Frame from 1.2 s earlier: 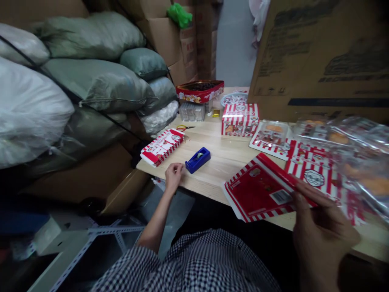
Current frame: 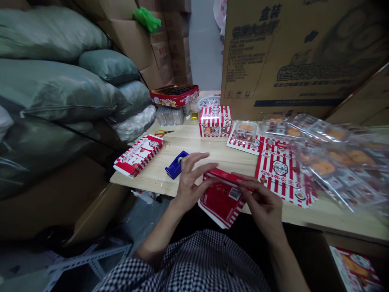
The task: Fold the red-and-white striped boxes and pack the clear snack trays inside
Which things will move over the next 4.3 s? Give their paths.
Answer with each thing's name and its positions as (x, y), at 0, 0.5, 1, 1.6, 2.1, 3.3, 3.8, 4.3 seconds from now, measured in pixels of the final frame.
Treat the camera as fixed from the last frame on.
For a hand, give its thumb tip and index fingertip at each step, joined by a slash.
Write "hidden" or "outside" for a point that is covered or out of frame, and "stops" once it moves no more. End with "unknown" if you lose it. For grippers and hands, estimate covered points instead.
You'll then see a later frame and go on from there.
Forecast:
flat red-and-white striped box with barcode: (222, 197) (223, 190) (221, 184) (223, 175) (222, 175) (219, 181) (224, 198) (227, 197)
clear plastic snack tray: (334, 178) (334, 178) (334, 178) (339, 171) (379, 168) (162, 187) (171, 192) (180, 194)
left hand: (216, 179)/(215, 168) (216, 188)/(215, 175) (213, 178)/(214, 176) (216, 178)/(216, 169) (217, 180)/(218, 175) (154, 190)/(154, 186) (168, 187)/(166, 182) (174, 189)/(172, 181)
right hand: (241, 190)/(238, 184) (248, 178)/(246, 175) (243, 176)/(241, 174) (309, 174)/(319, 167) (378, 184)/(373, 181) (221, 197)/(204, 172) (225, 217)/(208, 188) (224, 215)/(210, 186)

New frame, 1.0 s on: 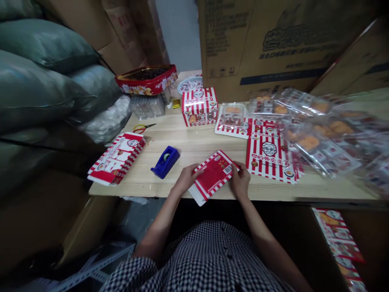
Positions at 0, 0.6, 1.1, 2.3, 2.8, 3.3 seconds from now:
flat red-and-white striped box with barcode: (212, 176) (213, 167) (212, 166) (210, 172) (217, 190) (220, 188)
clear plastic snack tray: (318, 150) (328, 147) (361, 138) (135, 200) (146, 207) (159, 205)
left hand: (203, 171)/(204, 169) (206, 171)/(205, 162) (208, 173)/(208, 168) (138, 200)/(137, 193) (154, 193)/(152, 186) (162, 192)/(159, 183)
right hand: (233, 164)/(231, 162) (295, 152)/(304, 143) (355, 152)/(350, 150) (214, 188)/(193, 165) (220, 208)/(199, 182) (219, 206)/(201, 181)

